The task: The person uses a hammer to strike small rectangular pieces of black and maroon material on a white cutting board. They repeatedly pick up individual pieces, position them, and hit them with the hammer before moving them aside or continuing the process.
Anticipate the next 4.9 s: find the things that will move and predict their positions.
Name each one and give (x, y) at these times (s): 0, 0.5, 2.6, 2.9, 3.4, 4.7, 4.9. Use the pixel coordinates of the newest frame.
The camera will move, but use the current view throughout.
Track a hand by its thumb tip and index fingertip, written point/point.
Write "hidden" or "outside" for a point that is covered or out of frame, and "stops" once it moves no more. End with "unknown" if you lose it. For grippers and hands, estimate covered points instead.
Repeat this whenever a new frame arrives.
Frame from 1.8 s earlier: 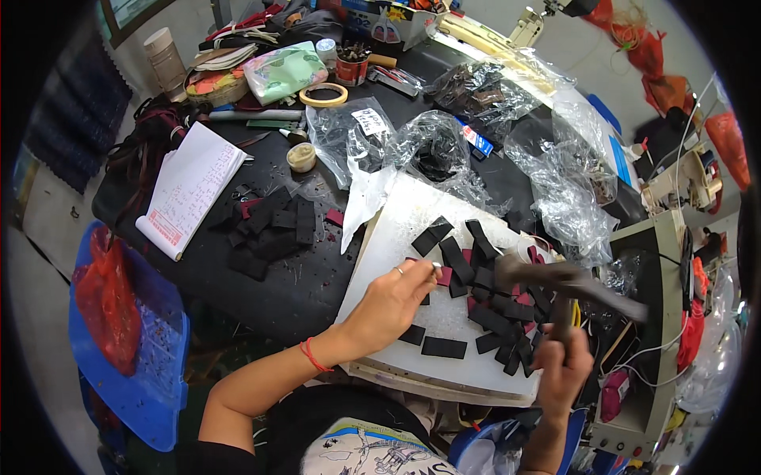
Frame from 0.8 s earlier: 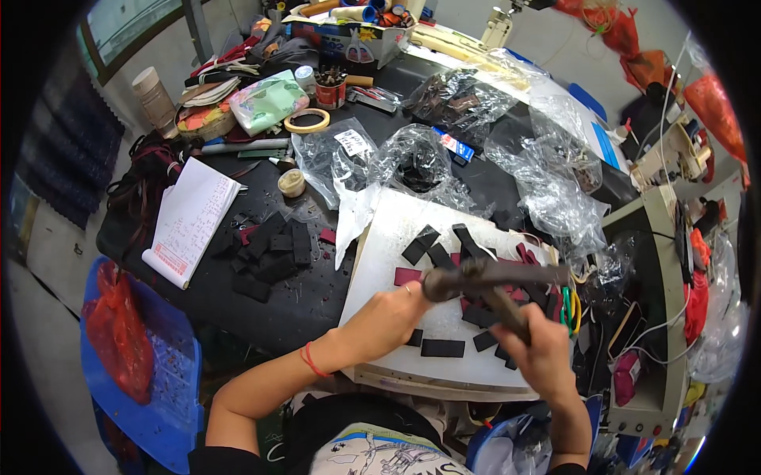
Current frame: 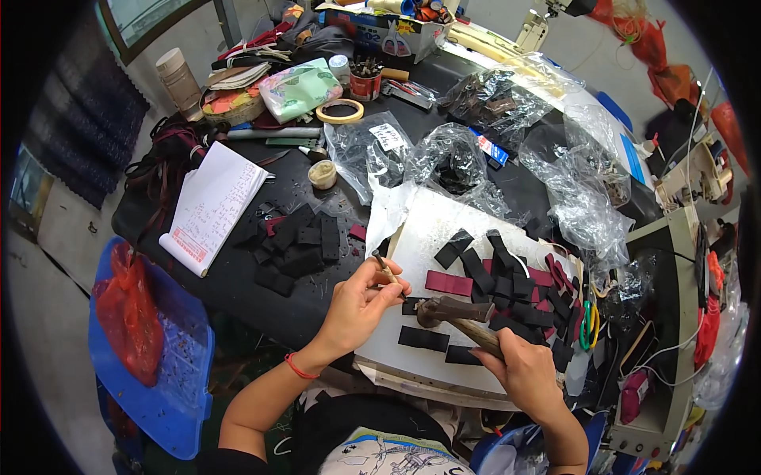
hammer: (468, 325) (606, 277) (524, 340) (568, 331) (537, 348) (461, 354) (463, 352)
metal hole punch: (389, 274) (399, 275) (428, 308) (449, 318) (437, 312) (392, 302) (394, 305)
left hand: (399, 285)/(398, 272) (403, 285)/(403, 276) (435, 322)/(438, 310) (445, 334)/(448, 323) (442, 321)/(441, 311) (399, 314)/(403, 296) (401, 315)/(407, 300)
right hand: (476, 354)/(505, 351) (560, 320)/(565, 316) (517, 371)/(533, 365) (549, 368)/(564, 360) (527, 377)/(544, 369) (469, 380)/(501, 379) (470, 379)/(501, 377)

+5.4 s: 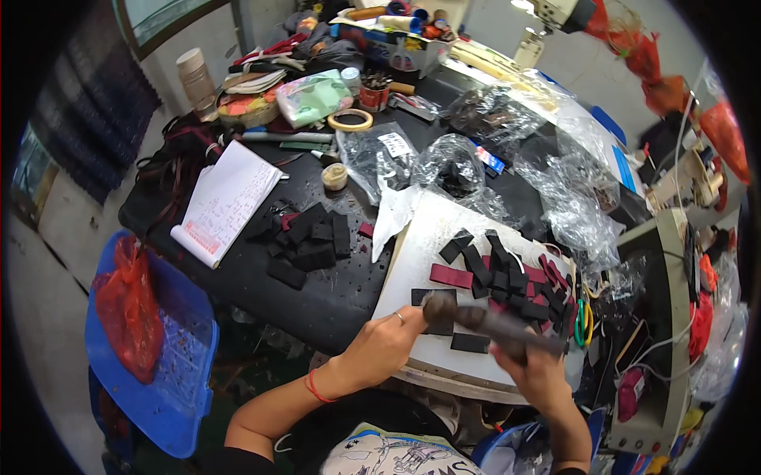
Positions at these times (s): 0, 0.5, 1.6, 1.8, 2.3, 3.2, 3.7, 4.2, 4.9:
hammer: (502, 332) (472, 344) (544, 365) (543, 373) (526, 369) (531, 375) (620, 375) (554, 360) (550, 353)
metal hole punch: (402, 299) (404, 301) (448, 303) (481, 323) (500, 298) (471, 318) (500, 339) (479, 322) (479, 310)
left hand: (413, 331)/(426, 316) (409, 312)/(408, 304) (456, 323)/(458, 301) (477, 331)/(476, 313) (489, 310)/(504, 284) (477, 328)/(480, 315) (479, 349)/(498, 333) (483, 331)/(482, 320) (481, 322)/(483, 305)
right hand: (502, 356)/(519, 343) (477, 368)/(504, 366) (536, 389)/(545, 384) (535, 394)/(544, 388) (519, 390)/(531, 383) (524, 398)/(533, 391) (586, 393)/(585, 385) (547, 384)/(560, 377) (539, 383)/(555, 371)

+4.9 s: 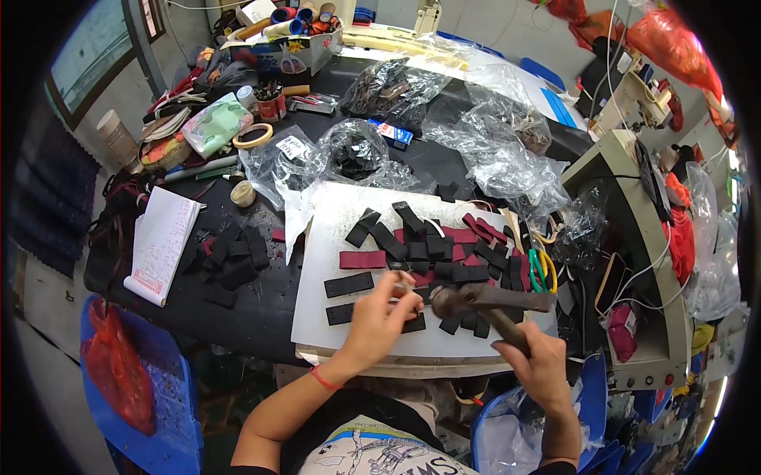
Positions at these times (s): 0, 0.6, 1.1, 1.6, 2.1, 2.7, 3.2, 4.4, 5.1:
hammer: (497, 316) (442, 338) (469, 313) (447, 338) (475, 320) (471, 300) (565, 238) (410, 272) (406, 272)
metal hole punch: (404, 287) (366, 302) (372, 305) (379, 308) (371, 270) (362, 228) (401, 250) (324, 217) (340, 241)
left hand: (410, 300)/(408, 282) (373, 313)/(374, 302) (391, 332)/(393, 317) (383, 320)/(382, 308) (394, 336)/(395, 320) (375, 242)/(373, 232) (390, 263)/(391, 249) (335, 229)/(336, 214) (344, 251)/(344, 238)
right hand: (493, 350)/(509, 334) (456, 363)/(482, 354) (473, 342)/(493, 330) (459, 363)/(481, 352) (481, 349)/(500, 331) (474, 327)/(486, 318) (499, 283)/(506, 279) (421, 297)/(448, 289) (421, 293)/(445, 282)

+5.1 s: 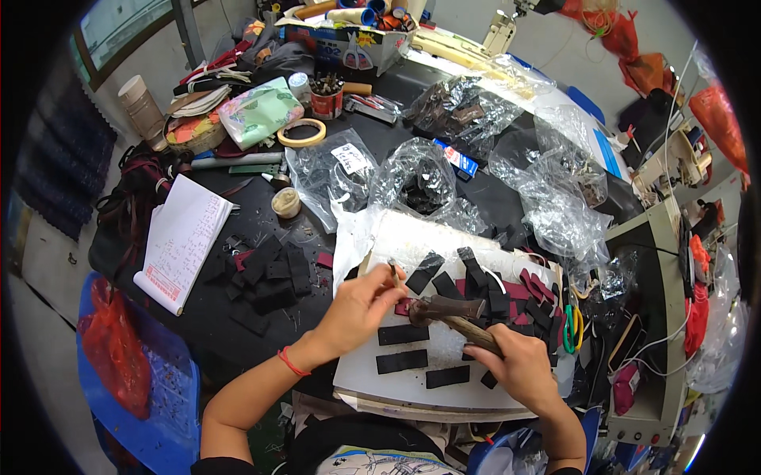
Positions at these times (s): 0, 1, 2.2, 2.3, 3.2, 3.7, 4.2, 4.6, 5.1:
hammer: (461, 324) (533, 295) (498, 348) (493, 350) (483, 375) (485, 375) (473, 383) (484, 384) (495, 390)
metal hole punch: (396, 280) (411, 288) (371, 299) (361, 321) (393, 353) (382, 341) (368, 329) (357, 318) (397, 354)
black rectangular strip: (424, 272) (424, 272) (394, 313) (383, 337) (373, 329) (373, 329) (349, 279) (347, 286) (347, 286)
black rectangular strip: (403, 334) (403, 334) (403, 334) (403, 334) (392, 353) (385, 360) (368, 340) (362, 338) (328, 309)
black rectangular strip: (402, 361) (402, 361) (402, 361) (402, 361) (402, 361) (402, 361) (402, 361) (402, 361) (409, 383)
left hand: (399, 293)/(401, 278) (405, 306)/(409, 295) (380, 317)/(373, 304) (370, 344)/(365, 329) (380, 361)/(388, 347) (386, 356)/(384, 346) (355, 310)/(350, 300) (357, 331)/(353, 319) (406, 363)/(411, 352)
right hand: (473, 348)/(497, 340) (512, 337)/(526, 325) (495, 377)/(509, 370) (490, 380)/(505, 372) (479, 404)/(496, 394) (480, 404)/(497, 392) (474, 409)/(489, 393) (483, 410)/(498, 400) (491, 415)/(505, 403)

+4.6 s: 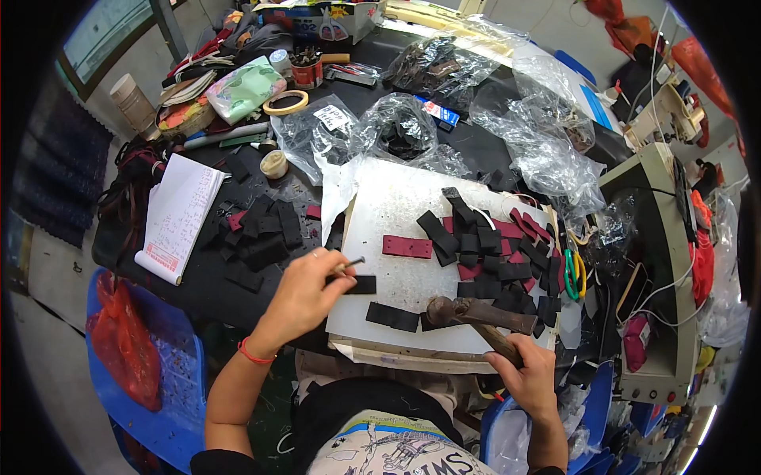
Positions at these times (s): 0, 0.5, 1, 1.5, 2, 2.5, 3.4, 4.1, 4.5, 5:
hammer: (485, 329) (500, 337) (492, 337) (508, 325) (579, 353) (436, 336) (459, 291) (433, 330) (490, 305) (571, 324)
metal hole punch: (348, 265) (390, 296) (400, 298) (397, 289) (434, 326) (347, 274) hidden (378, 293) (379, 285) (425, 295)
black rectangular strip: (356, 285) (319, 259) stops
black rectangular strip: (392, 317) (402, 323) (404, 323) (392, 319) (392, 319) (392, 319) (392, 319) (392, 319) (392, 319) (415, 320)
left hand: (349, 278)/(345, 266) (399, 305)/(404, 294) (408, 311)/(411, 301) (407, 300)/(407, 288) (418, 332)/(427, 316) (356, 284)/(355, 262) (383, 308)/(383, 292) (376, 310)/(378, 296) (374, 303)/(370, 290) (424, 320)/(428, 293)
right hand: (487, 357)/(502, 346) (496, 364)/(510, 351) (496, 362)/(508, 350) (500, 352)/(518, 338) (514, 367)/(530, 349) (455, 359)/(479, 347) (480, 326)/(502, 317) (464, 350)/(489, 339) (487, 332)/(513, 322) (554, 344)/(565, 342)

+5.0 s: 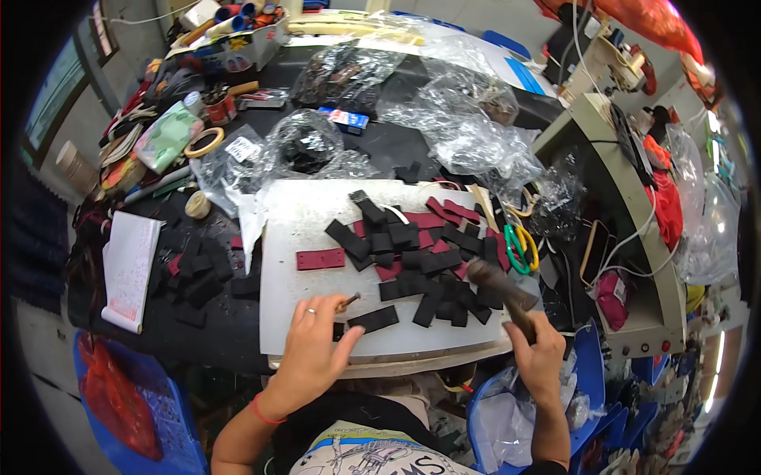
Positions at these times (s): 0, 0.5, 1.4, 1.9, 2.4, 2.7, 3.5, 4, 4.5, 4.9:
hammer: (514, 303) (532, 277) stops
metal hole punch: (347, 303) (308, 329) (322, 279) (331, 251) (328, 297) (331, 204) (378, 180) (375, 181) (359, 223) (344, 265)
black rectangular strip: (373, 319) (330, 332) hidden hidden hidden hidden hidden hidden hidden hidden
black rectangular strip: (347, 239) (347, 239) (347, 239) (347, 239) (344, 256) (343, 246) stops
black rectangular strip: hidden hidden hidden hidden (363, 191) (363, 191) hidden hidden (342, 180) (364, 164)
black rectangular strip: (408, 173) (408, 173) (408, 173) (408, 173) (408, 173) (403, 172) (392, 169) (422, 234) hidden hidden
left hand: (352, 328)/(349, 300) (312, 340)/(307, 326) (172, 254)/(157, 231) (325, 255)/(335, 238) (334, 290)/(338, 266) (335, 201)/(337, 186) (367, 175)/(365, 164) (363, 181)/(371, 176) (283, 170)/(288, 162) (325, 254)/(354, 238)
right hand: (507, 325)/(520, 320) (529, 295)/(540, 288) (302, 302)/(332, 244) (335, 287)/(340, 263) (355, 302)/(354, 265) (384, 178)/(389, 175) (399, 179)/(401, 169) (426, 242)/(424, 224) (355, 179)/(360, 174) (373, 166)/(378, 164)

